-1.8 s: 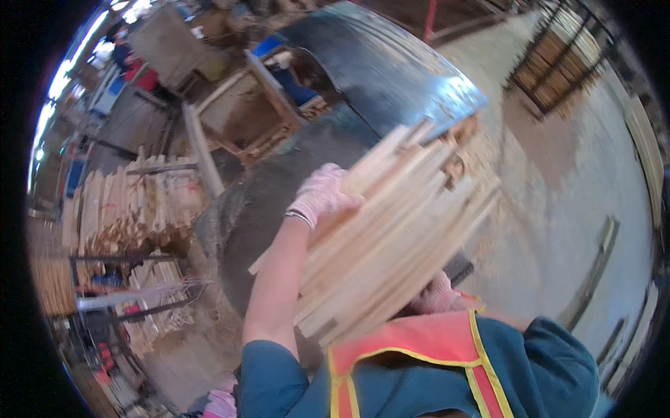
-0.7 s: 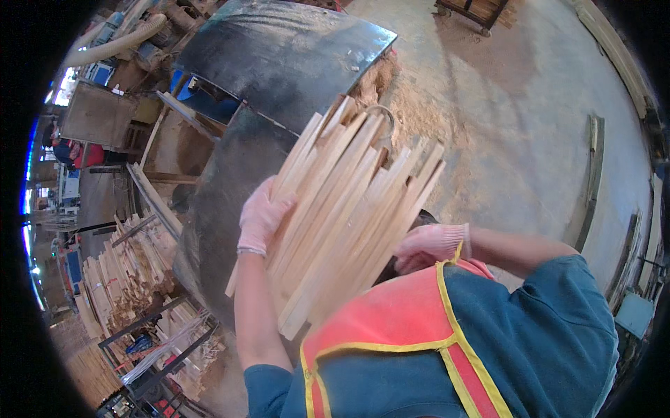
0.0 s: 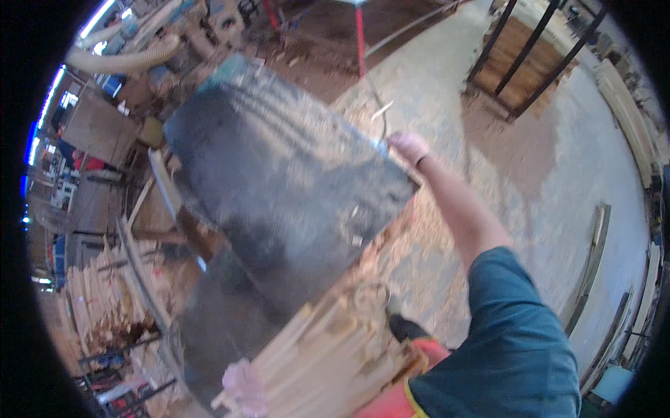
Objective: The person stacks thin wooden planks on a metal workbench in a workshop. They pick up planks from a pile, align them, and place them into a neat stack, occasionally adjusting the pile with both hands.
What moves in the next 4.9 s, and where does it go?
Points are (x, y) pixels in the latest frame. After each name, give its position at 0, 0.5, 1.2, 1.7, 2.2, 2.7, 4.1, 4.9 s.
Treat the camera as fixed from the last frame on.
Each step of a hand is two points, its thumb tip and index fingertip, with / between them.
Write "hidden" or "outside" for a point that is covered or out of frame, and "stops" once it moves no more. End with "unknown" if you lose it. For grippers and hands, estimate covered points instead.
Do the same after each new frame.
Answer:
orange-brown wooden plank: hidden hidden hidden (261, 340) (243, 329) (221, 417) (258, 350) (271, 352)
left hand: (246, 372)/(245, 373) (247, 385)/(245, 380) (261, 367)/(247, 353) (250, 349)/(255, 345) (236, 345)/(236, 337) (212, 416)/(238, 408) (254, 375)/(248, 351) (278, 380)/(253, 350)
right hand: (386, 141)/(388, 143) (366, 145)/(366, 146) (433, 168)/(435, 160) (425, 403)/(425, 385) outside outside outside outside

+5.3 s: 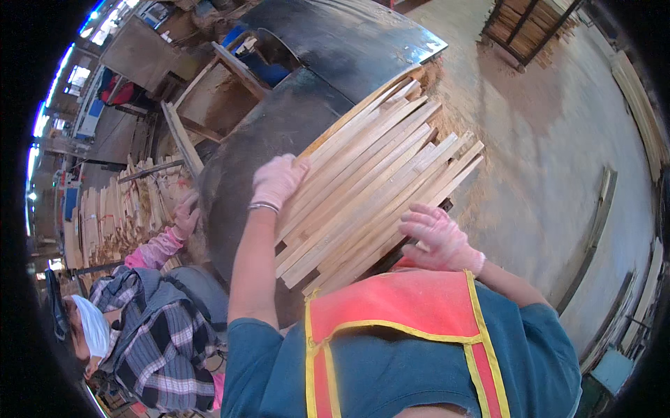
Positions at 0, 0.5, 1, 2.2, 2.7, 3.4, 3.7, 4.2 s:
left hand: (308, 163)/(293, 163) (314, 190)/(305, 178) (306, 178)/(305, 160) (362, 264)/(358, 224) (383, 264)/(383, 236) (360, 274)/(356, 223) (357, 231)/(360, 213) (362, 237)/(357, 229)
right hand: (408, 255)/(400, 223) (367, 158)/(344, 167) (299, 176)/(284, 151) (356, 290)/(337, 266) (369, 303)/(344, 274) (381, 293)/(348, 275) (375, 308)/(328, 294) (396, 303)/(355, 295)

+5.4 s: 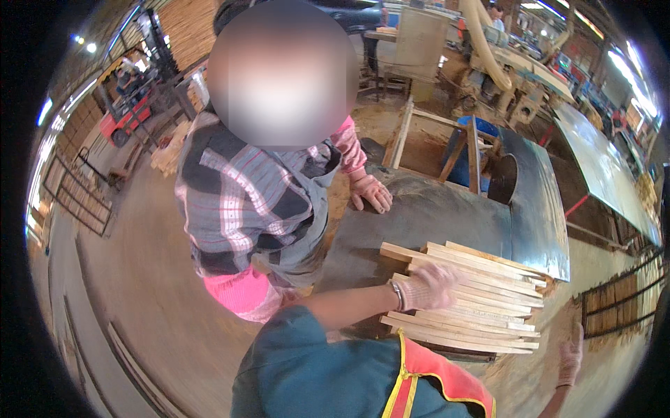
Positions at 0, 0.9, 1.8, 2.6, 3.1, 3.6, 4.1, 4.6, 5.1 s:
left hand: (450, 302)/(467, 278) (469, 330)/(488, 317) (440, 323)/(455, 310) (485, 277)/(501, 282) (456, 242)/(479, 243) (448, 243)/(450, 239) (447, 256)/(450, 249) (432, 259)/(432, 235) (461, 240)/(458, 223)

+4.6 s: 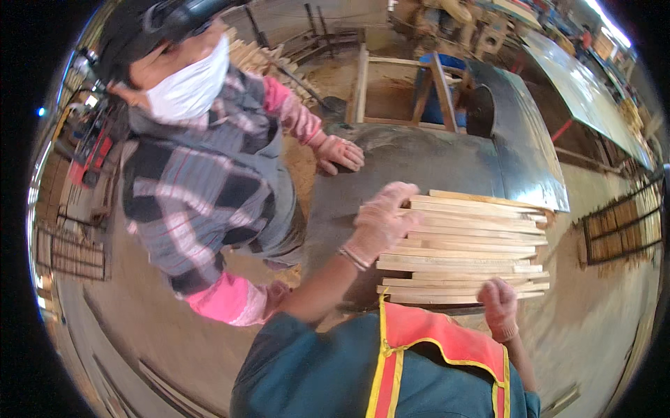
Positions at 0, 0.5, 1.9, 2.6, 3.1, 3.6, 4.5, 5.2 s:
bundle of thin wooden planks: (463, 251) (463, 251) (464, 184) (460, 154) (453, 151) (466, 154) stops
orange-brown wooden plank: (490, 200) (490, 200) (475, 138) (470, 111) (467, 108) (462, 114) (471, 109) (474, 109)
dark metal sliding saw table: (403, 183) (403, 183) (418, 124) (419, 96) (407, 99) (388, 121) (422, 94) (425, 92)
left hand: (414, 215)/(408, 189) (443, 185)/(436, 166) (453, 142)/(435, 138) (440, 116)/(423, 113) (441, 117)/(428, 119) (449, 119)/(433, 120) (442, 114)/(424, 112) (442, 112)/(424, 104)
right hand: (476, 287)/(474, 293) (457, 308)/(465, 293) (458, 206)/(460, 195) (453, 166)/(456, 156) (451, 176)/(452, 159) (460, 171)/(460, 164) (452, 166)/(454, 153) (450, 163)/(452, 151)

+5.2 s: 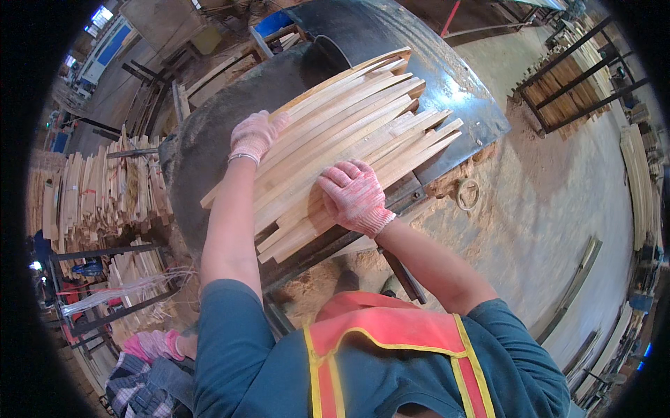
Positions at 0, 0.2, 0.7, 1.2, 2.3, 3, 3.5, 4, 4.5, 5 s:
bundle of thin wooden planks: (340, 152) (340, 149) (335, 146) (338, 142) (314, 138) (292, 151) (285, 118) (286, 116) (276, 122) (320, 202)
orange-brown wooden plank: (325, 85) (325, 82) (323, 81) (325, 74) (300, 70) (282, 85) (276, 55) (277, 52) (253, 71) (288, 137)
dark metal sliding saw table: (246, 115) (249, 113) (247, 116) (253, 112) (224, 107) (194, 181) (199, 105) (203, 101) (185, 128) (202, 243)
left hand: (286, 115)/(263, 115) (286, 113)/(264, 113) (285, 109)/(264, 112) (283, 102)/(262, 104) (255, 104)/(239, 110) (267, 99)/(251, 105) (240, 83)/(224, 90) (242, 79)/(227, 88) (244, 81)/(229, 88) (289, 146)/(272, 148)
right hand: (329, 198)/(323, 181) (327, 194)/(323, 180) (327, 190)/(322, 178) (326, 184)/(323, 173) (294, 184)/(291, 171) (305, 171)/(298, 157) (274, 151)/(268, 138) (270, 147)/(265, 134) (275, 147)/(270, 135) (344, 232)/(341, 220)

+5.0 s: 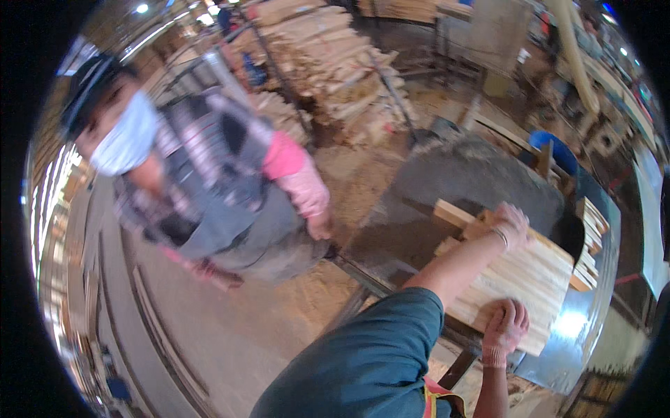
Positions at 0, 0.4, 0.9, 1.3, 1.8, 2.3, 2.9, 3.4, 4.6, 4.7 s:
bundle of thin wooden planks: (508, 282) (466, 351) (461, 372) (439, 325) (439, 322) (451, 296) (453, 307) (453, 303) (454, 295) (455, 296)
orange-brown wooden plank: (534, 234) (498, 308) (492, 320) (442, 271) (447, 267) (421, 254) (413, 270) (413, 272) (403, 281) (402, 280)
dark metal sliding saw table: (455, 209) (412, 281) (406, 298) (410, 286) stops
left hand: (531, 239)/(518, 224) (493, 317)/(482, 295) (485, 328)/(473, 308) (437, 283)/(421, 270) (434, 287)/(421, 263) (423, 282)/(409, 274) (404, 299)/(395, 287) (419, 306)/(401, 295) (417, 296)/(399, 282) (417, 296)/(399, 284)
right hand: (500, 310)/(507, 303) (440, 383)/(452, 372) (423, 405)/(428, 396) (450, 372)/(480, 356) (448, 367)/(455, 355) (477, 315)/(480, 308) (488, 330)/(505, 308) (493, 306)/(499, 305) (497, 301)/(516, 280) (497, 300)/(516, 280)

